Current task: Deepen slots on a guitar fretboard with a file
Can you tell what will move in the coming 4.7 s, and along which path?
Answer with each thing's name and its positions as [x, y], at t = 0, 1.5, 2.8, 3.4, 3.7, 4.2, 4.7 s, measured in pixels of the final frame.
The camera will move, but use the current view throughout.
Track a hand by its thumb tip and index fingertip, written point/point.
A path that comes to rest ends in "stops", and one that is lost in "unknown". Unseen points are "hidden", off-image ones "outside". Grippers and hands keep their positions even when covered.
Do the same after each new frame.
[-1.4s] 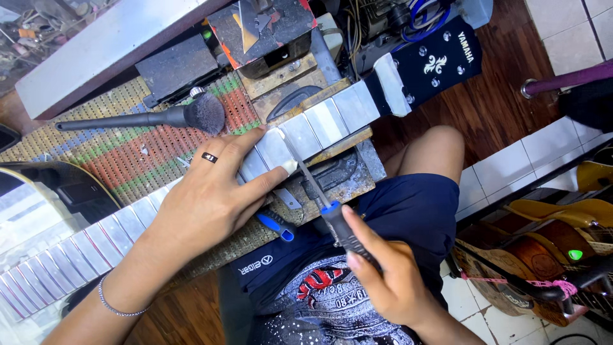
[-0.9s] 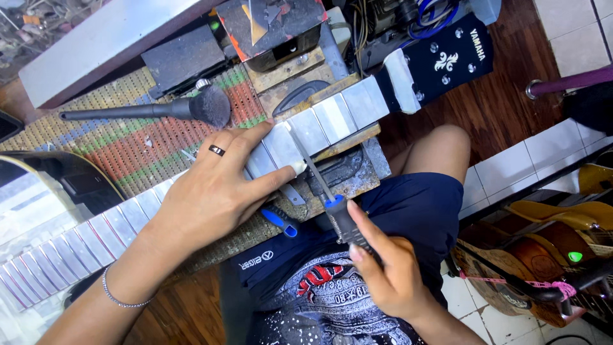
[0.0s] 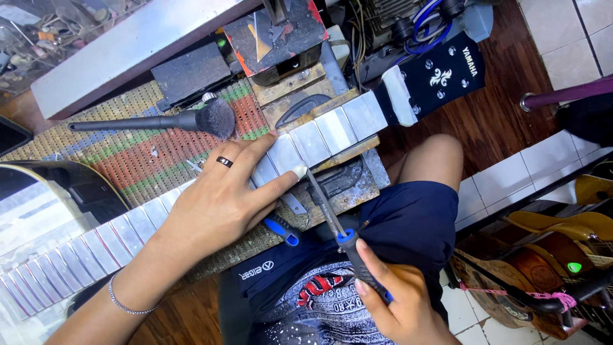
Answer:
file with blue and black handle: [345, 236] [345, 229] [346, 230] [334, 207] [347, 229] stops
right hand: [359, 283]/[360, 241] [358, 277]/[358, 231] [363, 273]/[362, 229] [351, 258]/[352, 215] [362, 273]/[363, 230] [363, 278]/[365, 238] [363, 278]/[364, 235]

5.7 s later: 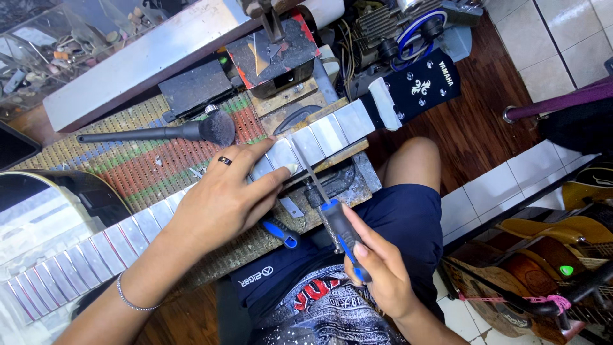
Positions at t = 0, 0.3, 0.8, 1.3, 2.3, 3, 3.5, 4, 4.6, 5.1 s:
file with blue and black handle: [329, 205] [331, 230] [328, 220] [333, 227] [353, 245] [353, 242] [349, 245] [366, 231] [369, 222] [367, 222]
black Yamaha guitar with taped fretboard: [153, 220] [153, 220] [153, 220] [153, 220] [154, 229] [153, 236] [160, 233] [166, 229] [168, 224] [167, 222]
left hand: [277, 189]/[283, 170] [277, 192]/[284, 174] [279, 189]/[284, 171] [278, 190]/[285, 172] [280, 189]/[270, 146] [267, 115]/[267, 108] [297, 179]/[284, 112] [306, 175]/[288, 115] [300, 171]/[293, 120] [304, 171]/[285, 113]
right hand: [356, 249]/[346, 210] [342, 275]/[341, 243] [340, 266]/[336, 233] [345, 270]/[343, 236] [363, 279]/[367, 250] [372, 279]/[368, 246] [371, 280]/[363, 246] [386, 271]/[379, 232] [376, 256]/[382, 228] [370, 255]/[376, 227]

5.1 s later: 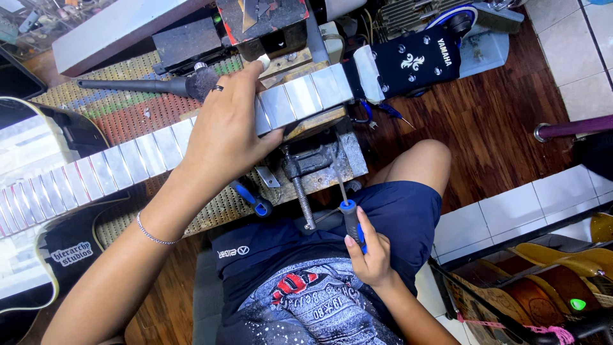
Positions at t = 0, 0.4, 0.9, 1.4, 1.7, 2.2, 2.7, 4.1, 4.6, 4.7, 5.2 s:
file with blue and black handle: [348, 205] [340, 202] [339, 199] [339, 200] [341, 198] [341, 198] [343, 198] [334, 205] [336, 207] [336, 211] [335, 199]
black Yamaha guitar with taped fretboard: [132, 161] [129, 163] [131, 163] [130, 165] [143, 167] stops
left hand: [279, 134]/[259, 68] [276, 141]/[243, 58] [274, 135]/[244, 65] [257, 138]/[229, 71] [185, 104]/[174, 91] [168, 119]/[161, 107] [163, 113]/[153, 93] [240, 132]/[280, 121] [242, 131]/[280, 120] [242, 134]/[281, 120] [247, 134]/[282, 119]
right hand: [346, 239]/[356, 212] [343, 234]/[349, 206] [341, 232]/[348, 204] [343, 231]/[347, 202] [345, 228]/[347, 200] [343, 227]/[346, 201] [343, 227]/[348, 201] [345, 246]/[347, 211] [346, 250]/[348, 216] [347, 251]/[348, 219] [346, 241]/[346, 205]

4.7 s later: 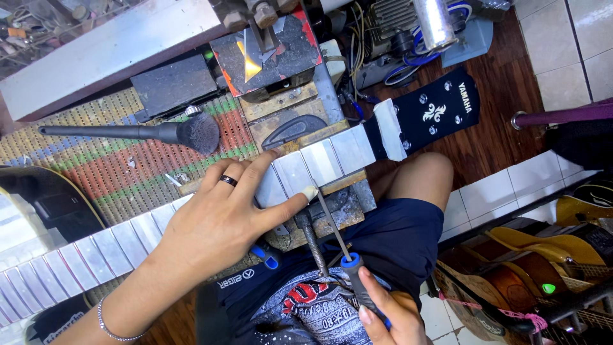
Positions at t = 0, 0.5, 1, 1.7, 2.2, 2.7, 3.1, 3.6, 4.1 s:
file with blue and black handle: [350, 261] [350, 253] [350, 255] [346, 234] [348, 244] [351, 250] [352, 251] [353, 254] [347, 246]
left hand: [253, 207]/[299, 195] [258, 206]/[300, 193] [258, 204]/[298, 190] [262, 202]/[298, 187] [264, 202]/[300, 185] [264, 203]/[298, 185] [266, 203]/[299, 186] [257, 205]/[300, 195] [266, 204]/[295, 188]
right hand: [365, 306]/[363, 270] [365, 301]/[362, 261] [364, 304]/[361, 264] [368, 285]/[360, 241] [366, 291]/[361, 248] [366, 296]/[361, 257] [369, 296]/[363, 255] [379, 297]/[371, 255] [373, 284]/[362, 241]

